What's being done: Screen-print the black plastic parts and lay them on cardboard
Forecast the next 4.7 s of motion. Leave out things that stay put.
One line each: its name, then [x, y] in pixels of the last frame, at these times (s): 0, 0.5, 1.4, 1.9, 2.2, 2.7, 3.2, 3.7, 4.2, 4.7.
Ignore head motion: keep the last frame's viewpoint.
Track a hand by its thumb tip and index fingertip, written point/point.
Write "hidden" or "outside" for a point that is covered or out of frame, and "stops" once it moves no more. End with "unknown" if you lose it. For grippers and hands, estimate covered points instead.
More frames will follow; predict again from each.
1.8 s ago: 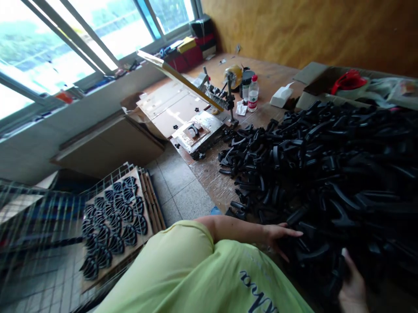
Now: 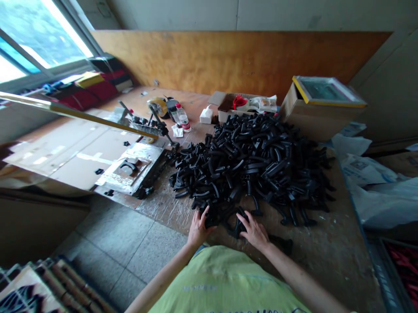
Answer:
yellow-edged screen printing frame: [88, 117] [88, 117] [88, 117] [88, 117] [88, 117] [88, 117] [94, 118] [125, 164] [136, 167] [132, 166]
ink squeegee: hidden hidden hidden hidden hidden hidden hidden [116, 144] [114, 159] [108, 166]
small bunch of black plastic parts: [225, 217] [215, 202] [213, 199] hidden hidden hidden hidden hidden hidden hidden
black plastic part: hidden hidden [269, 234] [197, 209] [177, 168] hidden hidden hidden hidden hidden
left hand: [212, 226]/[208, 208] [204, 203]/[201, 189] [192, 214]/[189, 204] [159, 228]/[159, 223] [109, 237]/[114, 235] [78, 179]/[85, 178] [33, 103]/[62, 108] [86, 162]/[104, 158] [101, 166]/[114, 163] [96, 165]/[111, 164]
right hand: [245, 233]/[238, 217] [227, 215]/[224, 197] [271, 239]/[270, 236] [192, 209]/[197, 201] [175, 168]/[181, 166] [176, 153]/[183, 147] [119, 169]/[125, 160] [122, 145]/[125, 133] [119, 162]/[120, 164] [113, 167]/[114, 169]

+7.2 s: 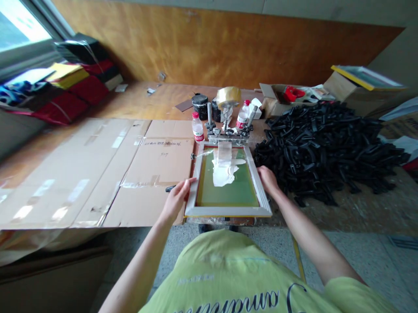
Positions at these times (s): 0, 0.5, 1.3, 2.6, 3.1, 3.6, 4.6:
yellow-edged screen printing frame: [227, 179] [224, 178] [226, 178] [229, 123] [229, 123] [225, 179] [225, 179]
ink squeegee: [225, 155] [223, 175] [225, 153] hidden hidden [226, 158] [225, 186]
left hand: [189, 180]/[195, 178] [200, 191]/[197, 185] [197, 184]/[195, 176] [167, 198]/[166, 199] [177, 125]/[187, 131] [197, 185]/[195, 178] [199, 187]/[196, 181]
right hand: [255, 169]/[250, 172] [228, 178]/[223, 180] [228, 151]/[226, 137] [285, 174]/[279, 174] [230, 183]/[223, 179] [251, 159]/[251, 152] [228, 186]/[223, 187]

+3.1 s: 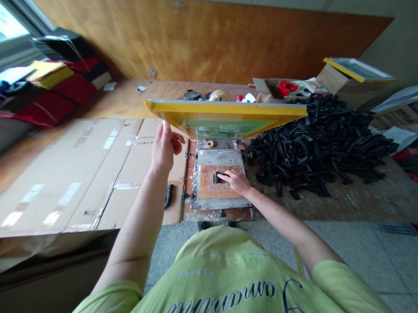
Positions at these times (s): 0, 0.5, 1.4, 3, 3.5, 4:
yellow-edged screen printing frame: [222, 119] [220, 176] [220, 176] [221, 118] [221, 118] [221, 174]
ink squeegee: hidden [220, 155] [220, 183] hidden hidden [218, 146]
black plastic part: [217, 177] hidden hidden hidden hidden [149, 197]
black plastic part: hidden hidden hidden [278, 158] [220, 175] hidden
left hand: [166, 123]/[178, 129] [192, 183]/[190, 176] [194, 185]/[192, 180] unknown
right hand: [226, 179]/[218, 176] [246, 155]/[245, 148] [224, 183]/[219, 184] [271, 155]/[278, 154] [234, 179]/[226, 173] [249, 166]/[249, 165]

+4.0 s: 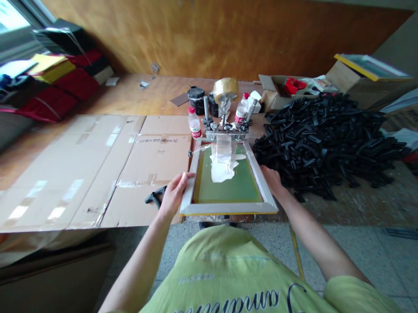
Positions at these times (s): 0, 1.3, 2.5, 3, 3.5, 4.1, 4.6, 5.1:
yellow-edged screen printing frame: [226, 176] [224, 177] [241, 118] [241, 118] [228, 174] [224, 176] [223, 177] [237, 133]
ink squeegee: [223, 147] [225, 152] hidden hidden [226, 145] [225, 187] [219, 169] hidden
left hand: [187, 174]/[193, 173] [195, 182]/[194, 176] [151, 203]/[156, 211] [165, 159]/[171, 166] [186, 171]/[193, 171] [197, 186]/[196, 182] [197, 185]/[195, 179] [167, 131]/[190, 132]
right hand: [254, 167]/[254, 166] [227, 152]/[226, 138] [277, 172]/[271, 174] [230, 179]/[225, 174] unknown

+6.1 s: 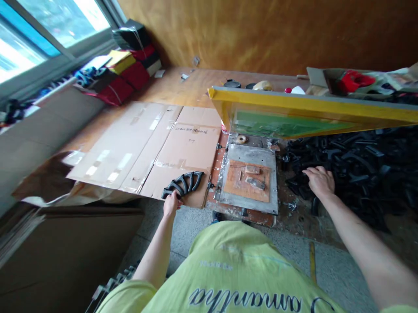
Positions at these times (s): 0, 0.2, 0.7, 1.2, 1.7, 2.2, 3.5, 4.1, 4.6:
yellow-edged screen printing frame: [287, 113] [287, 113] [287, 113] [287, 113] [287, 113] [287, 113] [267, 165] [250, 174] [250, 174]
ink squeegee: hidden hidden hidden hidden [261, 130] [261, 130] [261, 130] [249, 179] [249, 176]
black plastic part: [197, 179] [197, 179] [199, 178] [186, 160] [183, 112] [185, 105] [193, 108] stops
black plastic part: [191, 181] [191, 181] [192, 179] [181, 162] [179, 112] [181, 105] [188, 108] stops
black plastic part: [184, 183] [184, 183] [184, 181] [174, 162] [174, 111] [177, 105] [183, 109] stops
black plastic part: [177, 187] [177, 187] [176, 185] [165, 164] [168, 111] [172, 106] [177, 109] stops
black plastic part: [169, 192] [169, 191] [168, 191] [160, 170] [165, 115] [166, 108] [172, 110] stops
black plastic part: hidden [280, 166] [246, 175] [237, 171] [233, 165] [230, 160] hidden hidden hidden
left hand: [176, 191]/[181, 197] [178, 189]/[180, 197] [200, 186]/[189, 182] [189, 169]/[183, 166] [186, 121]/[183, 119] [186, 114]/[183, 108] [218, 145]/[224, 150] [224, 174]/[223, 168] [225, 174]/[223, 168]
right hand: [311, 176]/[301, 173] [284, 173]/[279, 164] [250, 178]/[243, 174] [253, 178]/[244, 172] unknown

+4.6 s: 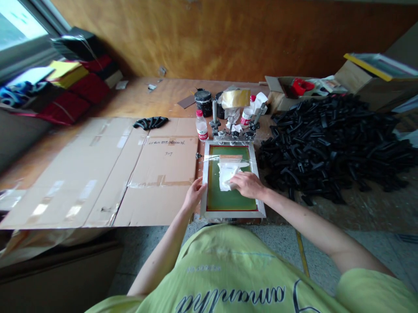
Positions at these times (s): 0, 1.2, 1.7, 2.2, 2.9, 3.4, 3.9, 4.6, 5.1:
yellow-edged screen printing frame: [232, 179] [239, 124] [239, 124] [236, 179] [231, 179] [233, 180] [249, 123] stops
ink squeegee: [231, 181] hidden hidden [231, 148] [234, 179] [231, 156] hidden hidden hidden
black plastic part: hidden [195, 186] [180, 196] stops
black plastic part: hidden hidden [239, 178] hidden hidden hidden [231, 180] [199, 193] [174, 203]
black plastic part: hidden hidden hidden hidden hidden hidden hidden [272, 181] [234, 179]
left hand: [208, 184]/[205, 178] [199, 188]/[201, 199] unknown
right hand: [231, 183]/[228, 181] [260, 177]/[252, 176] [247, 178]/[237, 173] [261, 163]/[256, 160] [239, 184]/[235, 186] [234, 161]/[231, 146] [239, 180]/[242, 179] [275, 178]/[269, 180] [245, 180]/[236, 176]

